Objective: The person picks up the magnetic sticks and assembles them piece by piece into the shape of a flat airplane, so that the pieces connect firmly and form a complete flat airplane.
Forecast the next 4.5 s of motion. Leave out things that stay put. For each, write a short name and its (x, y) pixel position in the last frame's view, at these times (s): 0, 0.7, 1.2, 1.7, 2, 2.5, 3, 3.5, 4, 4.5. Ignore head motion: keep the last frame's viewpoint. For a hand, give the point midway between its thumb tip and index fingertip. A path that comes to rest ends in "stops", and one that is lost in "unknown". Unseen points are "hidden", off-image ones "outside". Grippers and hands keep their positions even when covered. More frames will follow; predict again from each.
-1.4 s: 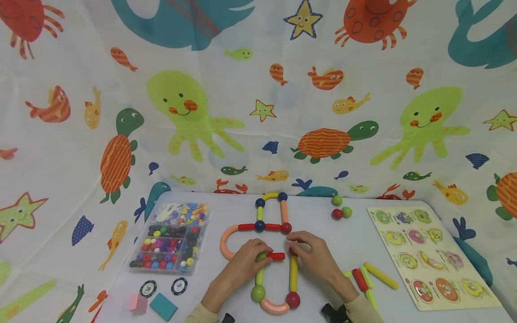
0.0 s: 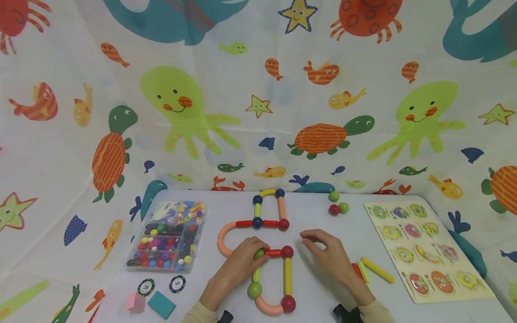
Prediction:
long yellow magnetic stick: (377, 270) (377, 270) (378, 269) (374, 256) (348, 239) (309, 230) (303, 230) stops
left hand: (265, 256) (266, 255) (265, 255) (269, 255) (276, 253) (280, 254) (281, 254) stops
right hand: (299, 240) (375, 259) (376, 271) (371, 258) (344, 242) (306, 233) (300, 233) (320, 232) (360, 260) (362, 304)

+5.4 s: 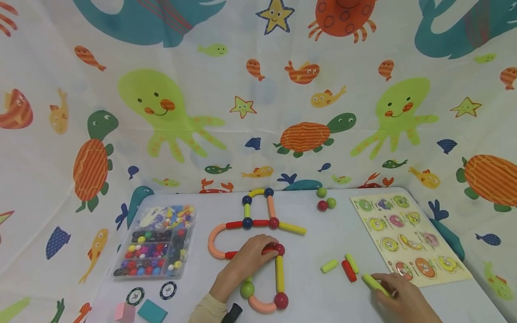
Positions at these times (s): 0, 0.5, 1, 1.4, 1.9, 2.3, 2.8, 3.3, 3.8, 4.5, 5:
long lime-green magnetic stick: (377, 287) (358, 255) (313, 244) (302, 246) stops
green magnetic ball: (331, 203) (331, 203) (331, 203) (331, 203) (331, 203) (331, 203) (331, 203) (331, 203) (332, 202) (332, 207) (319, 226)
left hand: (274, 251) (274, 251) (274, 252) (273, 251) (274, 251) (274, 251) (273, 251) (274, 251) (274, 251) (279, 247) (292, 248)
right hand: (367, 287) (351, 255) (307, 247) (295, 248) (292, 247) (295, 244) (319, 213) (331, 196) (329, 199) (329, 206) (314, 226)

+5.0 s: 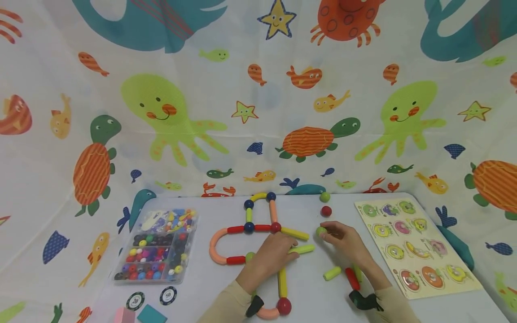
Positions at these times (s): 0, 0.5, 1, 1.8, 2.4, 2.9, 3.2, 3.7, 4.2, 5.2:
green magnetic ball: (322, 232) (316, 239) stops
short lime-green magnetic stick: (358, 274) (358, 274) (358, 274) (358, 274) (358, 274) (358, 274) (357, 271) (356, 267) (350, 246) (328, 237)
left hand: (294, 254) (291, 253) (290, 252) (289, 251) (269, 250) (262, 256) stops
right hand: (317, 232) (311, 238) (309, 238) (309, 239) (342, 236) (358, 262) (355, 271) (353, 269) (345, 247) (322, 239)

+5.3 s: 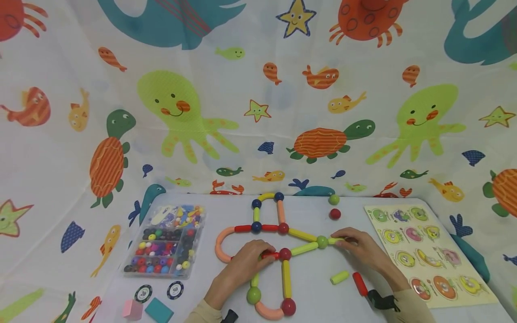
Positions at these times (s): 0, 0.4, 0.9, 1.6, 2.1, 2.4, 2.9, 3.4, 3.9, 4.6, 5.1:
short red magnetic stick: (360, 284) (360, 284) (360, 284) (360, 281) (359, 267) (346, 254) (335, 252) stops
right hand: (330, 242) (333, 239) (352, 253) (353, 283) (354, 270) (340, 257) (330, 253) (331, 252) (346, 230) (336, 210) (331, 213)

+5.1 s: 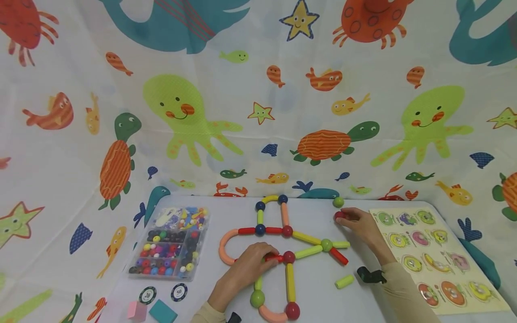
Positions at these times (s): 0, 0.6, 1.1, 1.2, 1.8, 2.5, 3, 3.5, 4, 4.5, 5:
red magnetic ball: (339, 216) (346, 218) (358, 232) (359, 235) (356, 245) stops
right hand: (335, 215) (342, 217) (355, 231) (356, 234) (353, 244) (350, 243) (354, 236) (349, 210) (340, 201) stops

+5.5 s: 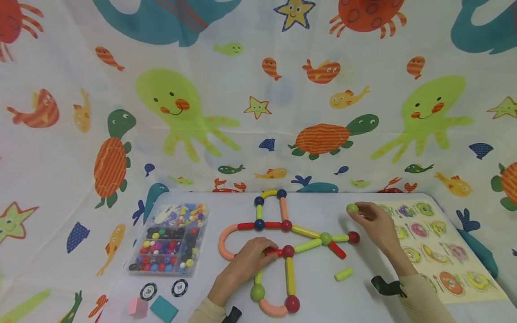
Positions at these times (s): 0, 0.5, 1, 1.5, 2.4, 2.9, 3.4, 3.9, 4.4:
green magnetic ball: (352, 209) (359, 247) (352, 262) stops
left hand: (274, 256) (274, 256) (274, 256) (274, 255) (336, 254) (337, 255) (337, 254) (337, 250) (317, 240)
right hand: (350, 209) (355, 246) (347, 261) (346, 260) (348, 260) (347, 261) (348, 261) (355, 257) (350, 266)

